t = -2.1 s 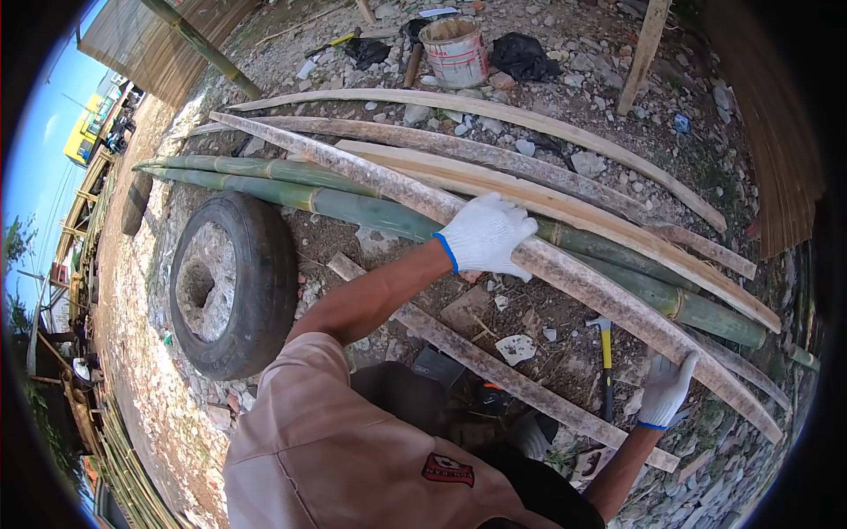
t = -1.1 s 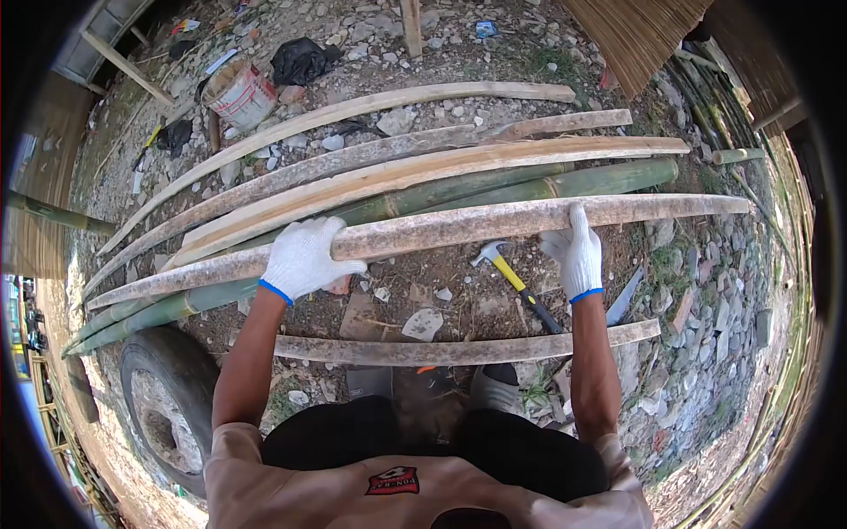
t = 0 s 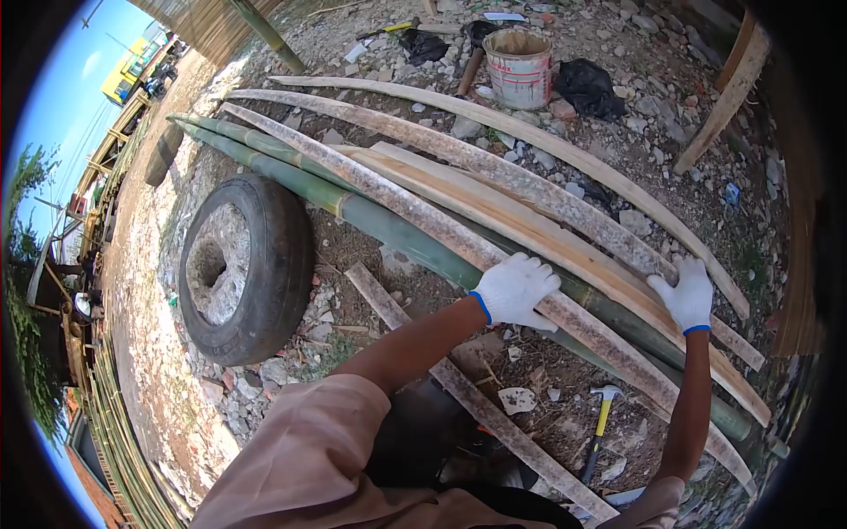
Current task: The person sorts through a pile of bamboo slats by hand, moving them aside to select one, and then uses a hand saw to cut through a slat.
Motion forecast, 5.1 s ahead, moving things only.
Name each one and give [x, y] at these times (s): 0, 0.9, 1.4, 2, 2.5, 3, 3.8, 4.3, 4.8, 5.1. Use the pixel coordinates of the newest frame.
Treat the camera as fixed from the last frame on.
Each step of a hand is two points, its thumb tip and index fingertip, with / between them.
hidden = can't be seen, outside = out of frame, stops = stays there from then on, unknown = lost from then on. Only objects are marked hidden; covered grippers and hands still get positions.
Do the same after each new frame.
long mottled slat: [483, 257] [685, 430] stops
wide weathered slat: [490, 167] [511, 195] [494, 279] [528, 347] [517, 331] [539, 358] [533, 351] [514, 348] [516, 350] [521, 353]
short mottled slat: [470, 397] [470, 397] [470, 397] [470, 397] [493, 415] [493, 437] [577, 399] [584, 401] [588, 405] [594, 415]
left hand: [551, 325]/[545, 285] [358, 155]/[401, 139] [543, 326]/[565, 333] [450, 334]/[478, 305] [421, 299]/[449, 273] [476, 374]/[515, 355] [450, 370]/[493, 352] [478, 372]/[516, 359] [495, 379]/[526, 357] [466, 373]/[495, 345]
right hand: [655, 279]/[676, 267] [701, 338]/[699, 353] [626, 439]/[659, 404] [649, 475]/[666, 458] [520, 469]/[560, 455] [526, 485]/[549, 473] [606, 470]/[631, 454] [616, 467]/[639, 455] [627, 465]/[646, 451] [618, 476]/[638, 462]

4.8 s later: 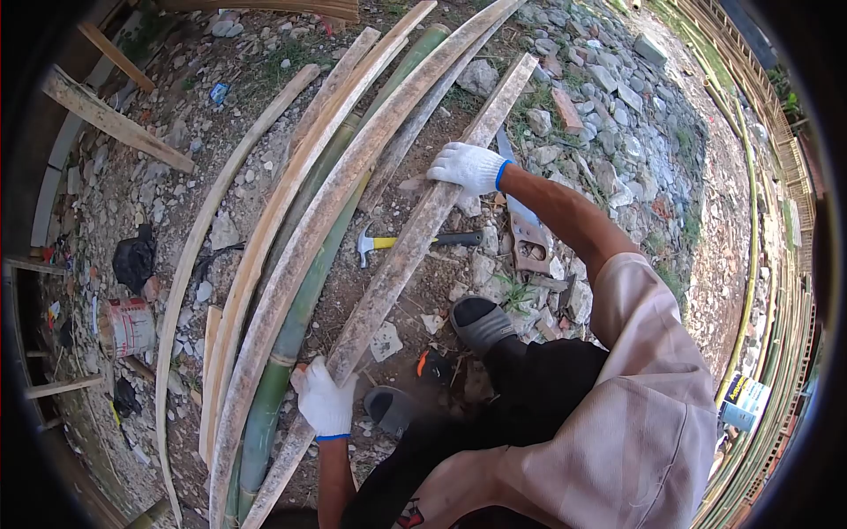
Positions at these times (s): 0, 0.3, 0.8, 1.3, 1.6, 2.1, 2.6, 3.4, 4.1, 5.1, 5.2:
wide weathered slat: [367, 321] [374, 314] [275, 283] [291, 237] [332, 195] [340, 179] [346, 172] [315, 224] [335, 190] [324, 203] [334, 188]
short mottled slat: [423, 227] [432, 219] [319, 166] [321, 155] [328, 150] [330, 144] [332, 139] [334, 172] [331, 152] [328, 145] [332, 135]
left hand: [350, 379]/[319, 357] [340, 412]/[306, 393] [243, 457]/[210, 438] [272, 354]/[228, 332] [266, 354]/[225, 334] [263, 354]/[226, 338] [266, 353]/[232, 333] [272, 350]/[231, 339] [271, 354]/[238, 338] [266, 365]/[234, 348] [266, 364]/[235, 346]
right hand: [455, 191]/[432, 175] [457, 209]/[436, 189] [304, 270]/[279, 256] [284, 184]/[274, 145] [453, 35]/[451, 31] [448, 46]/[444, 36] [448, 45]/[445, 35] [445, 49]/[444, 38] [449, 50]/[452, 40] [322, 213]/[328, 224] [393, 134]/[396, 144]

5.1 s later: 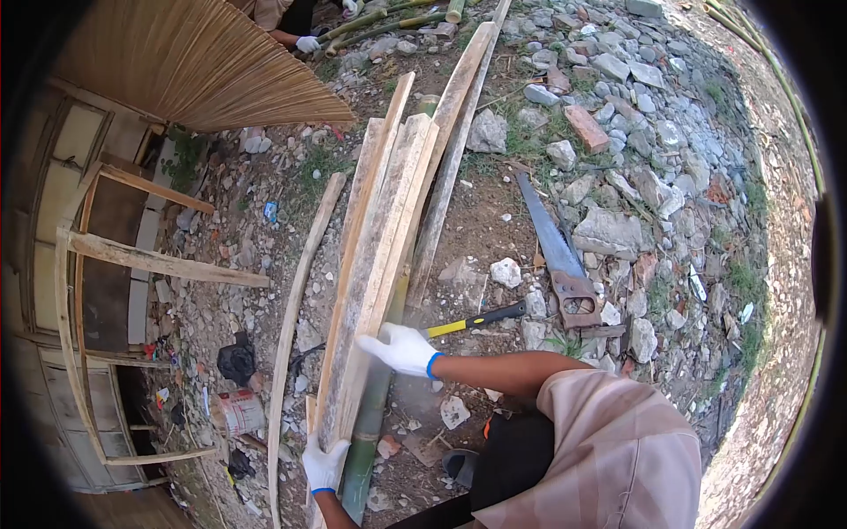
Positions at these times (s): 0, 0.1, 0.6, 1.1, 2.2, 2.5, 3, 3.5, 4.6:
wide weathered slat: [371, 315] [372, 305] [386, 284] [384, 282] [370, 325] [369, 352] [330, 428] [343, 384] [366, 310]
short mottled slat: [380, 238] [384, 227] [386, 216] [387, 217] [378, 257] [383, 279] [340, 331] [355, 270] [373, 217]
left hand: [347, 443]/[322, 431] [347, 443]/[323, 430] [342, 445]/[329, 431] [342, 444]/[327, 431] [349, 441]/[324, 435] [356, 443]/[325, 437] [345, 427]/[309, 414] [337, 425]/[308, 412] [355, 375]/[326, 365]
right hand: [362, 334]/[377, 333] [401, 253]/[413, 252] [427, 125]/[424, 117] [418, 129]/[425, 117] [368, 358]/[378, 353] [335, 394]/[350, 400] [330, 348]/[351, 335] [394, 161]/[394, 142] [454, 177]/[480, 176]

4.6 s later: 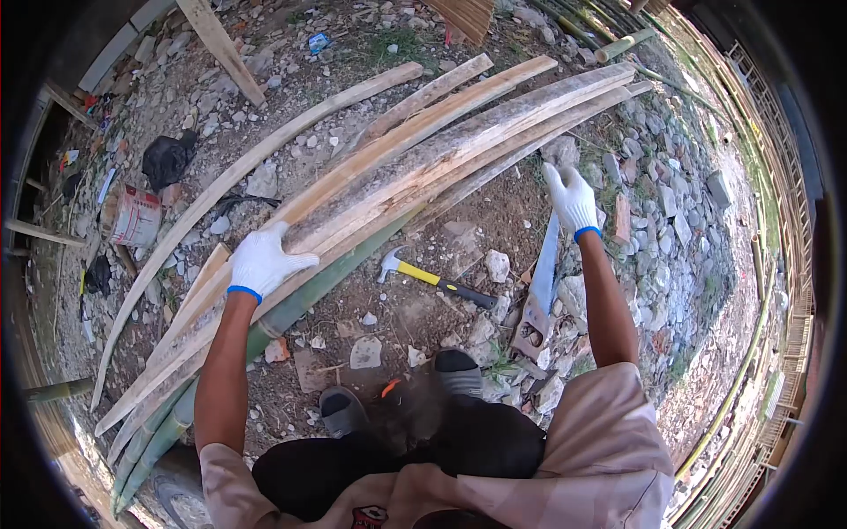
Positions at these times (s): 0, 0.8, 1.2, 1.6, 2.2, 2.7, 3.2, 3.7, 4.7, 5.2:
wide weathered slat: [377, 205] [332, 211] [333, 190] [325, 171] [317, 183] [345, 201] [369, 199] [375, 226] [412, 209] [411, 210]
short mottled slat: [463, 135] [390, 157] [387, 136] [389, 122] [377, 132] [384, 157] [413, 153] [476, 147] [529, 141] [530, 141]
left hand: [319, 263]/[284, 230] [299, 243]/[292, 231] [289, 237]/[281, 230] [272, 223]/[271, 216] [269, 221]/[270, 219] [302, 247]/[292, 232] [312, 251]/[287, 230] [328, 275]/[288, 239] stops
right hand: [545, 169]/[551, 183] [512, 330]/[524, 328] [512, 329]/[525, 327] [512, 329]/[526, 326] [516, 327]/[528, 325] [484, 175]/[503, 151] [406, 141]/[429, 127] [434, 184]/[449, 142] [444, 204]/[465, 156] [443, 203]/[466, 156]

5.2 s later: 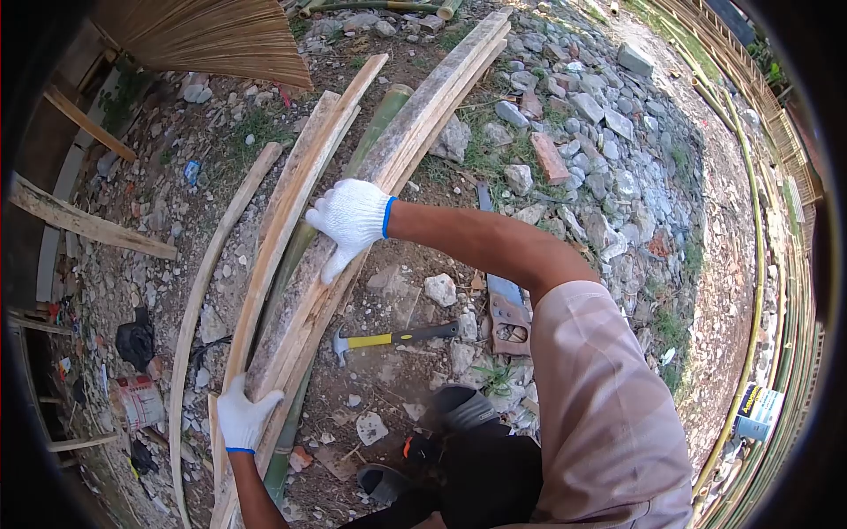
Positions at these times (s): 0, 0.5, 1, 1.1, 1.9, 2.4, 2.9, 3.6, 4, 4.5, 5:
long mottled slat: [331, 304] [331, 304] [338, 288] [339, 284] [357, 238] hidden hidden [355, 260] [353, 258] [286, 362] [288, 410]
wide weathered slat: [314, 302] [310, 309] [330, 315] [334, 321] [371, 266] hidden hidden [361, 280] [367, 286] [321, 366] [260, 462]
short mottled slat: [385, 161] [384, 158] [397, 191] [402, 193] [430, 167] hidden hidden [433, 185] [441, 183] [419, 197] [329, 296]
left hand: [282, 395]/[245, 376] [280, 398]/[247, 381] [263, 487]/[234, 471] [266, 495]/[234, 476] [271, 496]/[230, 476] unknown
right hand: [333, 282]/[334, 219] [352, 269]/[324, 226] [310, 403]/[282, 372] [308, 419]/[281, 388] [492, 55]/[502, 59] unknown

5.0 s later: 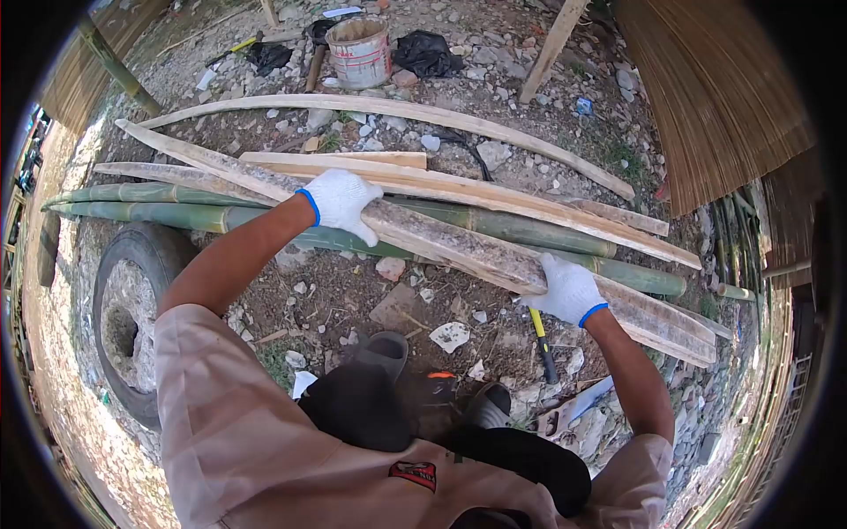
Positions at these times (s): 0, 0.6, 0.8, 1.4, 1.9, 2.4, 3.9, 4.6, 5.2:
wide weathered slat: [423, 238] [443, 226] [482, 220] [507, 258] [513, 246] [501, 239] [530, 245] [512, 240] [514, 240]
short mottled slat: [602, 294] [611, 278] [632, 267] [632, 289] [635, 274] stops
hand saw with wooden handle: [582, 401] [582, 401] [582, 401] [582, 401] [582, 401] [582, 401] [708, 369] [510, 282] [504, 277]
left hand: [372, 245]/[367, 197] [411, 235]/[405, 191] [489, 240]/[479, 199] [535, 280]/[528, 244] [538, 267]/[531, 230] [524, 243]/[518, 226] [522, 239]/[506, 230] [516, 231]/[507, 229] [522, 232]/[506, 231]
right hand: [525, 301]/[544, 263] [573, 293]/[589, 257] [621, 285]/[632, 257] [640, 311]/[649, 287] [642, 296]/[649, 273] [641, 295]/[645, 269] [683, 423]/[670, 421] [499, 342]/[505, 340] [492, 344]/[496, 342]

